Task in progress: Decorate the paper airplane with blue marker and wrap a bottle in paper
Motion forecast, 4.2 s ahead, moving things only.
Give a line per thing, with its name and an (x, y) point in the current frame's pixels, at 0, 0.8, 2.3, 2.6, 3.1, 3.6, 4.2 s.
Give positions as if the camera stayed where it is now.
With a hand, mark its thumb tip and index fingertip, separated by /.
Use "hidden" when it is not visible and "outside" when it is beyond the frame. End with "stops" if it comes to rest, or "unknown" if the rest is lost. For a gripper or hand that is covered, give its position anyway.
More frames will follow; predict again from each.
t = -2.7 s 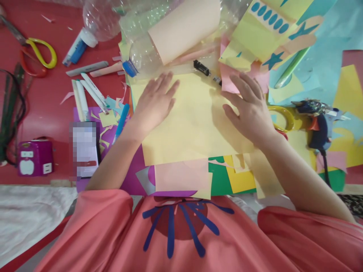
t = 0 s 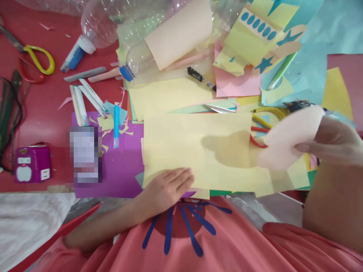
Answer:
large pale yellow paper sheet: (197, 151) (213, 156) stops
rounded pale pink paper cutout: (292, 136) (204, 107) (189, 89) stops
rounded pale pink paper cutout: hidden (183, 117) (171, 114) stops
black pen: (202, 79) (202, 79) (212, 68) (256, 86) (205, 128) (218, 127) (220, 124)
left hand: (183, 185)/(192, 178) (192, 128)/(189, 130) (191, 150)/(186, 128) stops
right hand: (288, 140)/(279, 125) (204, 121)/(203, 119) (215, 77)/(222, 83) (227, 86)/(237, 95) (190, 125)/(186, 115) (191, 121)/(193, 122) (195, 122)/(195, 125)

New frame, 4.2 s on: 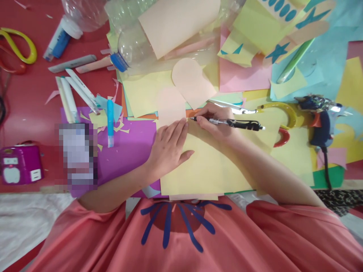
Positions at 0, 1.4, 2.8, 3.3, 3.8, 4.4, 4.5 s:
large pale yellow paper sheet: (216, 156) (216, 156) (213, 155) (214, 142) (224, 120) (221, 106) (221, 108)
rounded pale pink paper cutout: (171, 107) (171, 107) (146, 96) stops
black pen: (227, 122) (206, 114) (188, 80) stops
left hand: (191, 148)/(187, 124) (191, 148)/(186, 124) (173, 127)/(173, 119) (166, 116)/(164, 124) (195, 139)/(196, 146) (189, 135)/(198, 139) (189, 136)/(198, 139)
right hand: (196, 119)/(196, 122) (198, 114)/(201, 90) (205, 120)/(199, 118) (243, 102)/(228, 103) (230, 46)/(207, 24) (191, 146)/(189, 108) (194, 146)/(193, 113)

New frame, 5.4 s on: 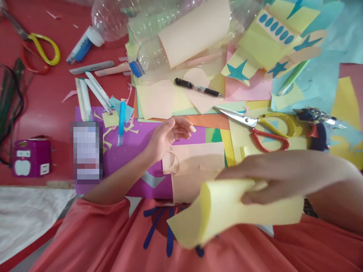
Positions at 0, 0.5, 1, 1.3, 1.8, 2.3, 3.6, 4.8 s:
large pale yellow paper sheet: (216, 143) (210, 158) (210, 159) stops
left hand: (176, 116)/(188, 128) (194, 129)/(188, 127) (193, 130)/(178, 139) (192, 131)/(181, 138) (197, 132)/(180, 141) (198, 132)/(177, 143) (197, 132)/(177, 144) (195, 131)/(176, 143)

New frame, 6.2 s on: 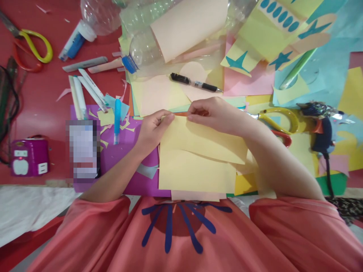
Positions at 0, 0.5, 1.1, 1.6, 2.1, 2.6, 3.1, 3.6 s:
large pale yellow paper sheet: (199, 153) (189, 140) (201, 148) (199, 157) (188, 136) (197, 98) (212, 101) (199, 113)
left hand: (175, 114)/(172, 124) (159, 101)/(156, 109) (170, 112)/(169, 120) (178, 120)/(176, 128) (154, 98)/(154, 109) (137, 91)/(141, 100) (183, 143)/(166, 91) (173, 122)/(171, 95)
right hand: (189, 118)/(192, 123) (216, 106)/(217, 109) (257, 102)/(257, 108) (182, 120)/(182, 126) (230, 101)/(232, 106) (229, 88)/(234, 86) (234, 89)/(225, 75) (214, 98)/(203, 89)

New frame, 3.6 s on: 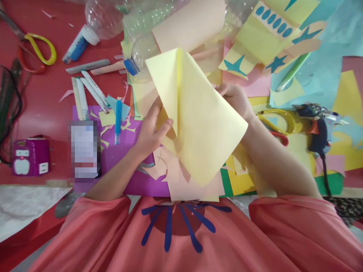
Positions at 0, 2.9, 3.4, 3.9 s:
large pale yellow paper sheet: (199, 113) (238, 85) (211, 68) (197, 70)
left hand: (173, 122)/(171, 96) (176, 120)/(180, 123) (166, 111)/(170, 107) (161, 109)/(164, 104)
right hand: (213, 99)/(202, 91) (305, 35)/outside unknown

